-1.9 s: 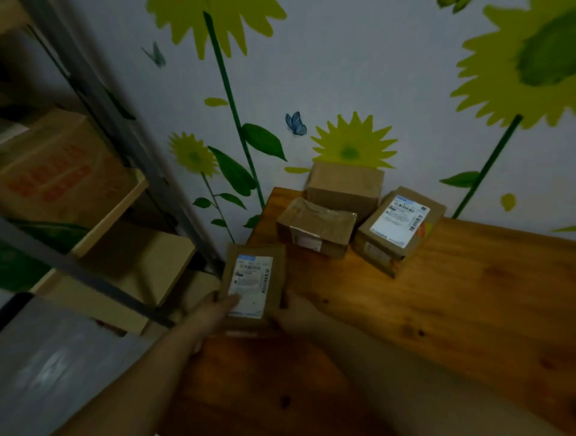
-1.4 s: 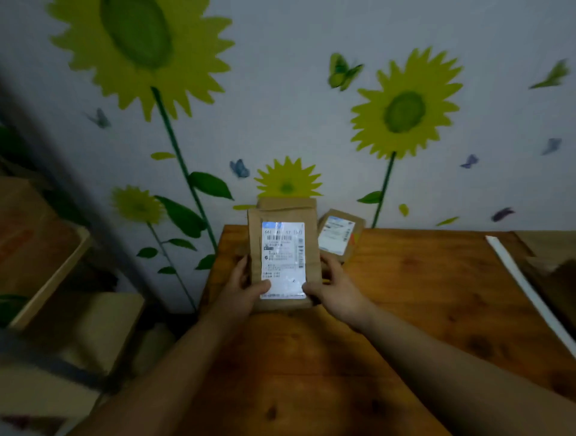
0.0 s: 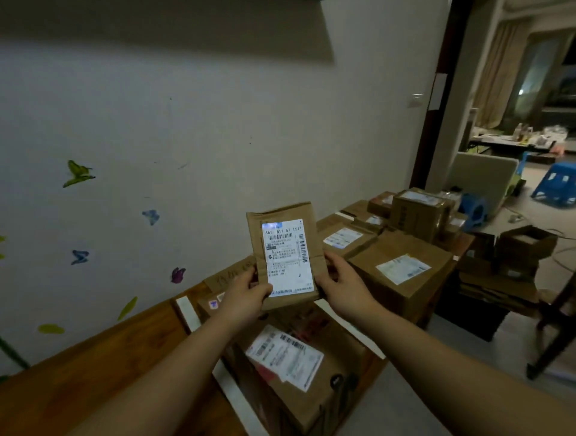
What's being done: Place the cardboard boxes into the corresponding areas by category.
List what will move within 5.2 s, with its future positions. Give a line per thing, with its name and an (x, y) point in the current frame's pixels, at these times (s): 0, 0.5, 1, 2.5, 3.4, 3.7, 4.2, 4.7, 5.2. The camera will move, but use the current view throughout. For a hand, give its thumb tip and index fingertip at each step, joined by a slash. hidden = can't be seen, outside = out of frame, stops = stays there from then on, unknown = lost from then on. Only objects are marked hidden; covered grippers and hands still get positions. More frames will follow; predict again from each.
flat cardboard box with blue-and-white label: (286, 255) (267, 253) (272, 265) (277, 286) (270, 282) stops
left hand: (271, 283)/(271, 264) (259, 269)/(246, 250) (272, 266)/(265, 257) (280, 286)/(267, 278) outside outside outside outside outside
right hand: (307, 266)/(315, 248) (285, 257)/(285, 243) (289, 264)/(282, 255) (289, 286)/(281, 277) outside/(37, 427) outside outside outside outside

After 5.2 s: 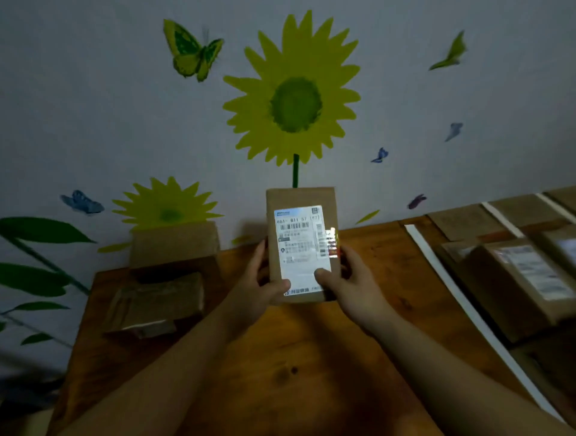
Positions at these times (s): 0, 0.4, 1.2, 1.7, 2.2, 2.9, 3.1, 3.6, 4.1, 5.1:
cardboard box with red and yellow tape: (302, 245) (490, 248) outside outside outside outside outside outside outside outside
left hand: (290, 282)/(268, 234) (481, 310)/(474, 237) outside outside outside outside outside outside outside outside
right hand: (317, 271)/(324, 242) (553, 306)/(575, 260) outside outside outside outside outside outside outside outside

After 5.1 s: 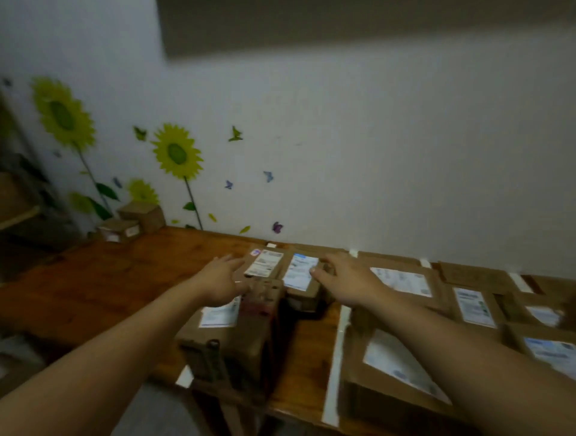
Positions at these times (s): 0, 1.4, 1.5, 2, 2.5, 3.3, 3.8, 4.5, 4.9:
small crumpled taped cardboard box: (119, 230) (119, 230) (119, 230) (118, 230) (103, 220) (80, 198) (145, 217) (262, 245) (270, 239)
left hand: (254, 283)/(245, 254) (40, 218)/(44, 213) (47, 216)/(53, 212) (97, 218)/(98, 216) (76, 210)/(78, 204) (36, 183)/(50, 177) (97, 192)/(120, 191) (226, 223)/(240, 210) (236, 221)/(243, 212)
right hand: (310, 269)/(317, 258) (87, 211)/(103, 208) (90, 213)/(104, 211) (113, 227)/(129, 218) (104, 208)/(115, 202) (66, 188)/(80, 185) (115, 216)/(145, 204) (243, 248)/(274, 231) (256, 247)/(293, 222)

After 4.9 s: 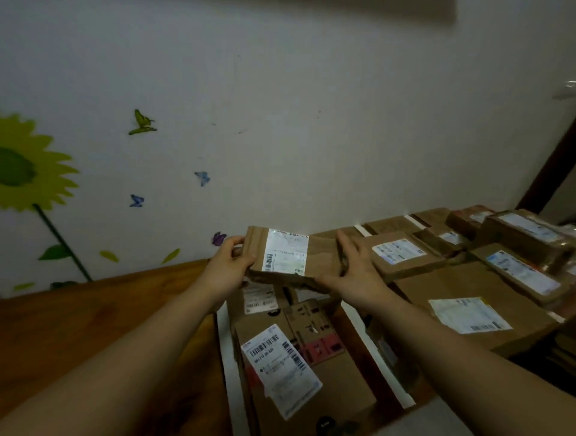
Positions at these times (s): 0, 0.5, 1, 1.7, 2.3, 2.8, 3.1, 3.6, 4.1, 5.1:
small crumpled taped cardboard box: (292, 256) (356, 275) (379, 324) (364, 356) hidden hidden hidden hidden hidden hidden
left hand: (254, 250)/(249, 234) (315, 246)/(302, 233) (338, 360)/(309, 314) (331, 365)/(306, 318) (114, 359)/(85, 319) outside outside outside outside outside
right hand: (313, 273)/(337, 227) (363, 306)/(360, 258) (372, 364)/(378, 320) (360, 380)/(361, 362) (188, 332)/(194, 315) outside outside outside outside outside

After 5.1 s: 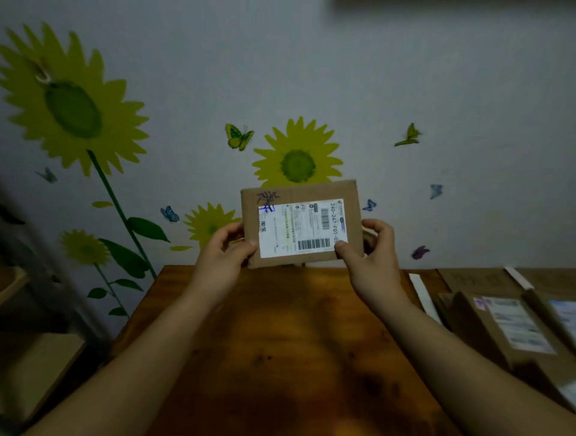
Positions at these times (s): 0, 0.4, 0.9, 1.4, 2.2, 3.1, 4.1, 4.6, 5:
cardboard box with handwriting by its label: (302, 223) (368, 234) (464, 295) outside outside outside outside outside outside
left hand: (251, 238)/(249, 219) (314, 247)/(294, 215) (400, 390)/(392, 385) outside outside outside outside outside outside
right hand: (338, 242)/(359, 222) (473, 263)/(495, 221) outside unknown

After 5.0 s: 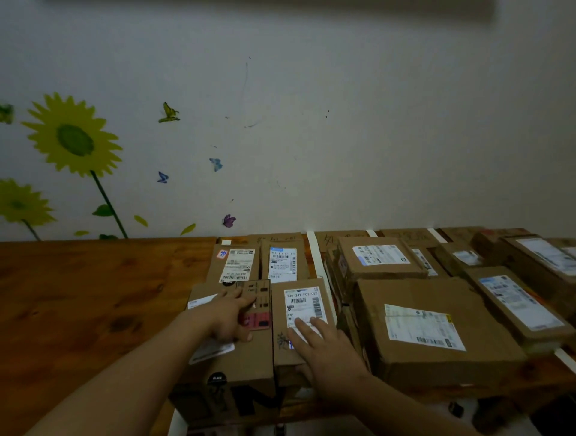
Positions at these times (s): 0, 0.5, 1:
left hand: (252, 333)/(253, 288) (258, 341)/(256, 293) (266, 326)/(262, 285)
right hand: (295, 363)/(287, 323) (295, 351)/(291, 327) (296, 338)/(298, 307)

